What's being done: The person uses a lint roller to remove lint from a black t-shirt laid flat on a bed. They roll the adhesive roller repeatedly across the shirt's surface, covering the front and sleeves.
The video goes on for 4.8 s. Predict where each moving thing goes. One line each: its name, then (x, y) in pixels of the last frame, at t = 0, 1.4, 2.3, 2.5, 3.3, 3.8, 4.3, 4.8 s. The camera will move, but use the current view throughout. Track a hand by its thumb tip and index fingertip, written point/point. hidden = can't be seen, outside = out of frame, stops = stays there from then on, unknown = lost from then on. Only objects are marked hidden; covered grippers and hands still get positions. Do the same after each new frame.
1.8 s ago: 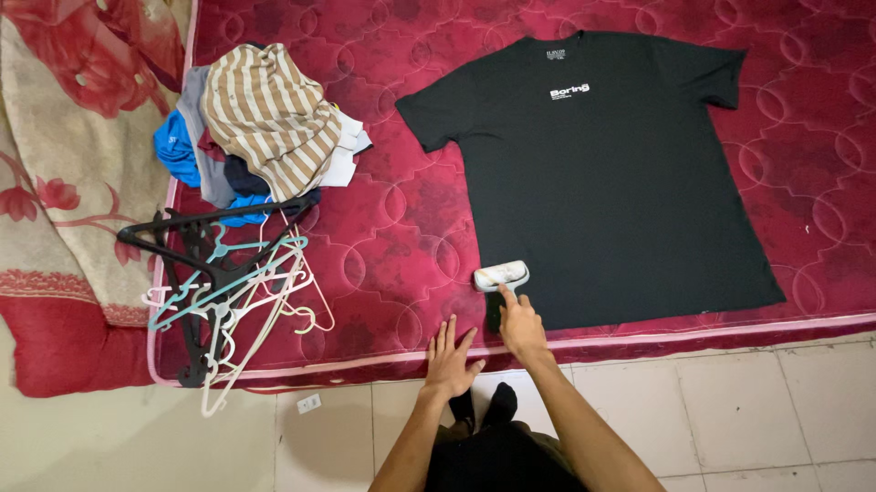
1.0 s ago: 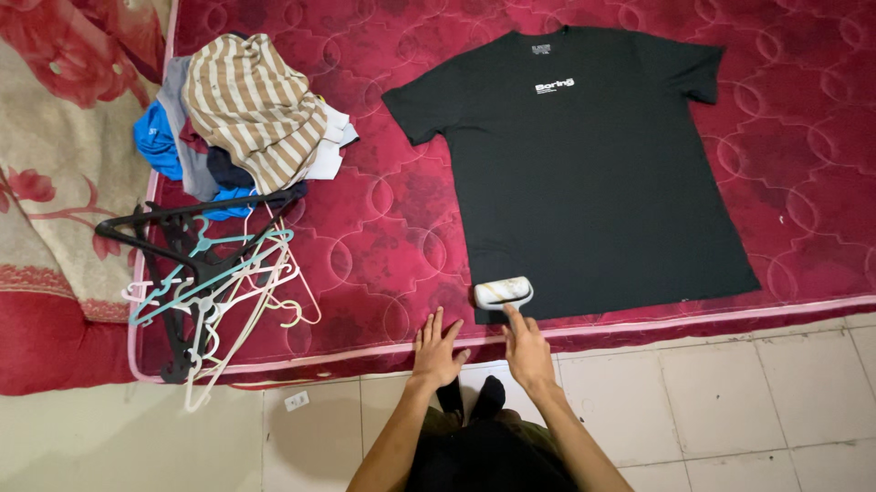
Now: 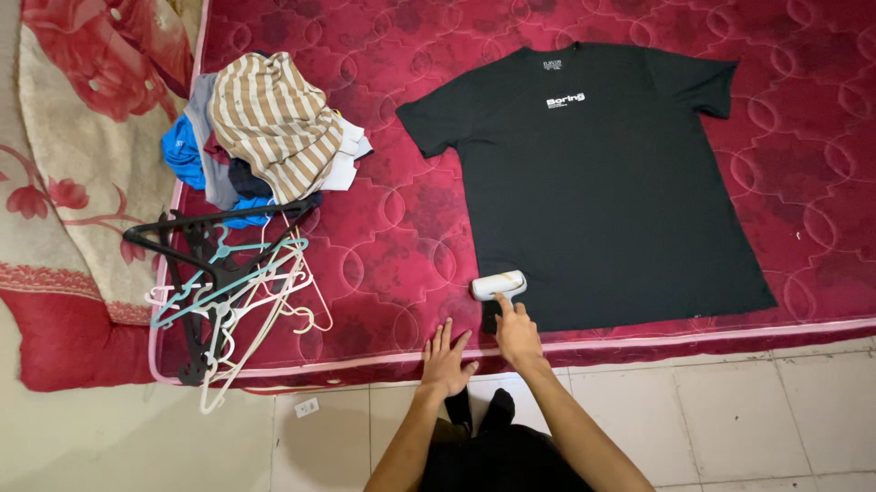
white lint roller: (498, 287) (509, 331) (524, 332) (521, 296) (491, 245) (495, 268) (500, 295) (496, 260)
left hand: (476, 365)/(468, 329) (476, 375)/(470, 337) (479, 341)/(481, 320) (489, 346)/(492, 323) (491, 353)/(492, 326) (492, 354)/(489, 331) (488, 359)/(490, 328) (494, 368)/(498, 330)
right hand: (498, 318)/(499, 293) (516, 365)/(514, 339) (533, 367)/(533, 342) (527, 329)/(527, 305) (492, 274)/(493, 252) (493, 301)/(497, 278) (499, 331)/(504, 305) (496, 293)/(500, 269)

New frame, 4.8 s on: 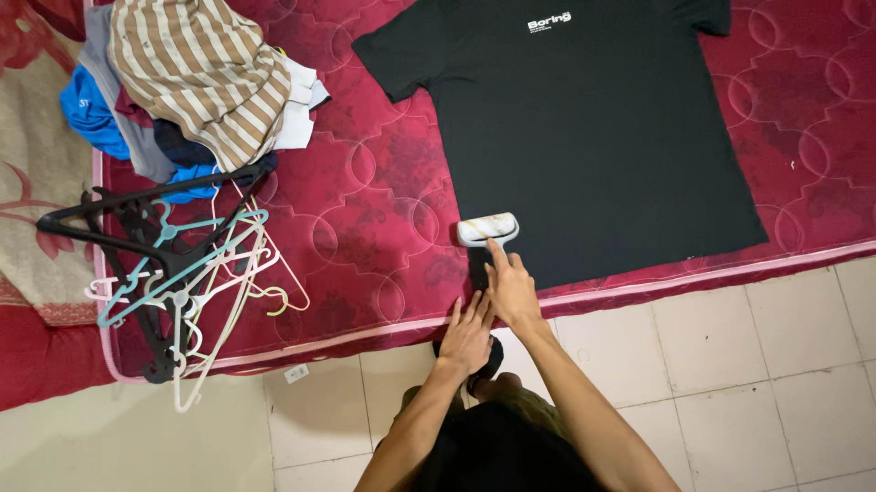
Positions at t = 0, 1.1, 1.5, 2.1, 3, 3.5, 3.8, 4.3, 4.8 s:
white lint roller: (487, 231) (495, 282) (501, 300) (500, 261) (512, 300) (528, 310) (545, 269) (520, 207) (510, 211)
left hand: (490, 341)/(492, 300) (465, 327)/(465, 311) (466, 330)/(465, 312) (465, 331)/(466, 316) (466, 329)/(466, 316) (469, 326)/(467, 312) (473, 323)/(467, 301) (485, 310)/(480, 279) (489, 306)/(481, 270)
right hand: (489, 268)/(492, 240) (498, 326)/(499, 293) (503, 343)/(505, 311) (503, 297)/(503, 268) (518, 344)/(518, 310) (534, 351)/(534, 321) (548, 305)/(552, 278) (524, 240)/(525, 216) (515, 246)/(515, 220)

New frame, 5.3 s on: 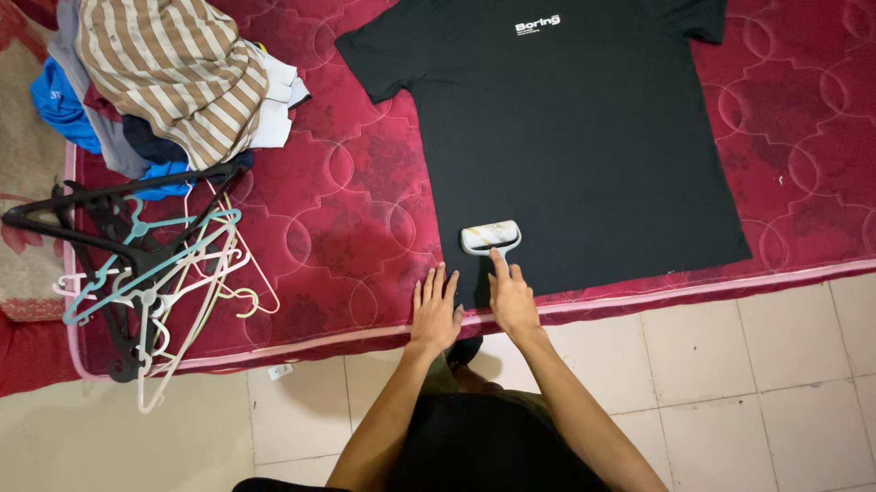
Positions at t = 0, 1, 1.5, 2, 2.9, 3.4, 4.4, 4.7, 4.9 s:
white lint roller: (490, 239) (502, 278) (493, 246) (498, 266) (507, 296) (510, 305) (483, 192) (473, 154) (468, 145)
left hand: (460, 309)/(453, 272) (465, 311)/(456, 275) (466, 311)/(458, 276) (467, 313)/(458, 278) (468, 326)/(464, 291) (465, 337)/(465, 300) (445, 269)/(433, 241) (447, 248)/(435, 218) (448, 247)/(438, 216)
right hand: (492, 278)/(495, 249) (505, 317)/(508, 288) (494, 283)/(498, 255) (501, 307)/(504, 278) (509, 339)/(514, 308) (515, 342)/(516, 313) (491, 225)/(492, 199) (477, 186)/(482, 162) (470, 177)/(475, 154)

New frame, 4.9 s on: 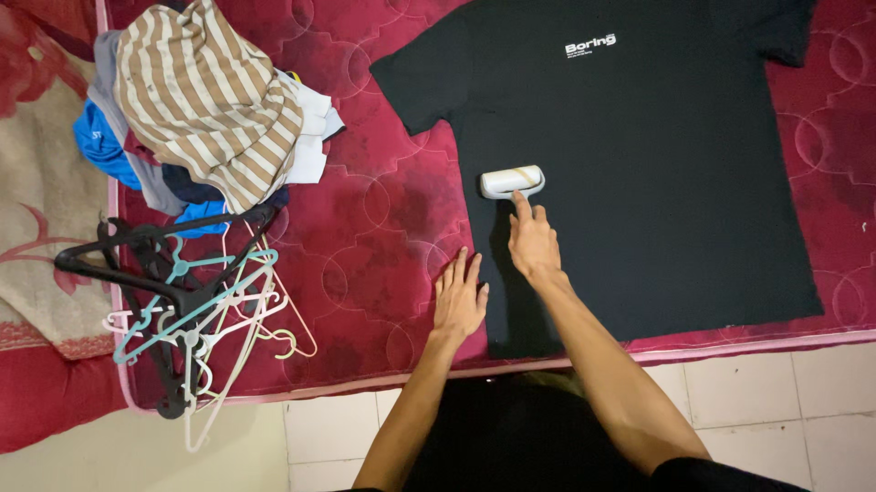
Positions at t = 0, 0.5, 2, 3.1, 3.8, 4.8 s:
white lint roller: (512, 183) (508, 190) (512, 217) (520, 261) (517, 268) (534, 339)
left hand: (486, 287)/(476, 254) (489, 292)/(477, 255) (489, 297)/(477, 257) (488, 320)/(484, 281) (489, 346)/(486, 294) (490, 351)/(485, 299)
right hand: (513, 219)/(519, 193) (509, 227)/(513, 199) (511, 257)/(515, 230) (520, 300)/(526, 273) (519, 312)/(524, 281) (541, 379)/(541, 348)

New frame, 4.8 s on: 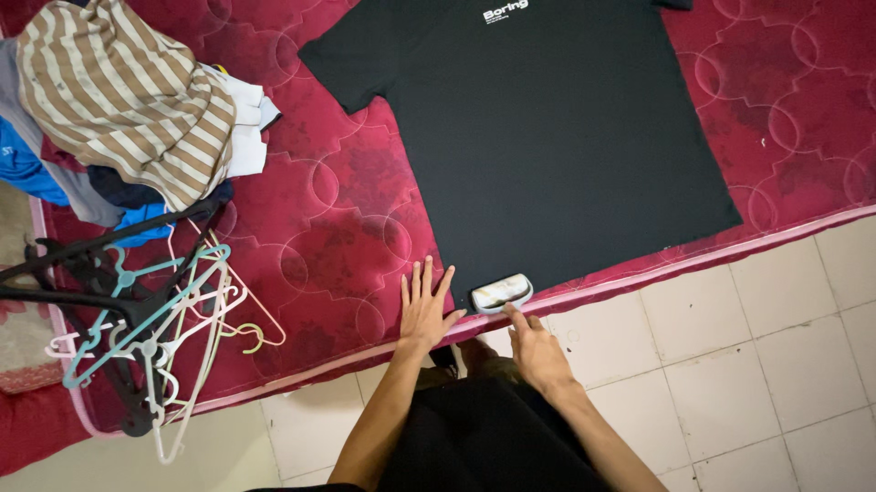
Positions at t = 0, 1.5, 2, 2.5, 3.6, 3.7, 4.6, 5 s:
white lint roller: (501, 294) (462, 161) (453, 133) (448, 109) (440, 80) (437, 73) (440, 91) (434, 78)
left hand: (463, 314)/(450, 265) (456, 228)/(443, 188) (460, 229)/(445, 187) (459, 224)/(444, 182) (461, 193)/(440, 150) (460, 194)/(440, 150) (409, 130)/(400, 95) (389, 116)/(388, 78)
right hand: (512, 330)/(509, 302) (471, 195)/(469, 170) (459, 165)/(459, 140) (456, 143)/(456, 117) (448, 110)/(447, 88) (445, 105)/(443, 81) (449, 124)/(448, 100) (443, 112)/(440, 88)

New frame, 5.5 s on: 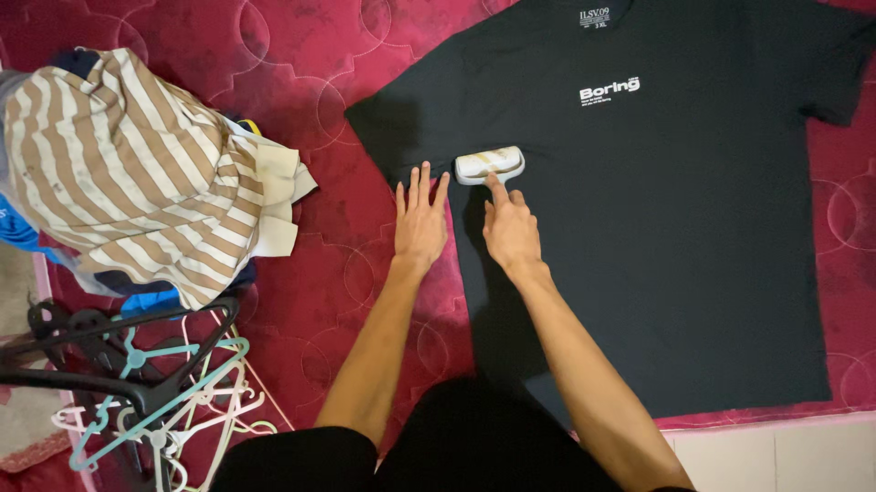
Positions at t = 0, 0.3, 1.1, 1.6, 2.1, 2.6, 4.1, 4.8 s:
white lint roller: (489, 167) (506, 192) (548, 292) (540, 265) (536, 220) (526, 177) (536, 259) (525, 188)
left hand: (438, 211)/(443, 173) (471, 247)/(472, 213) (505, 302)/(496, 262) (510, 312)/(494, 267) stops
right hand: (489, 207)/(493, 174) (507, 233)/(513, 201) (549, 334)/(552, 304) (541, 305)/(544, 277) (535, 259)/(539, 230) (526, 211)/(528, 184) (538, 299)/(541, 270) (524, 225)/(527, 197)

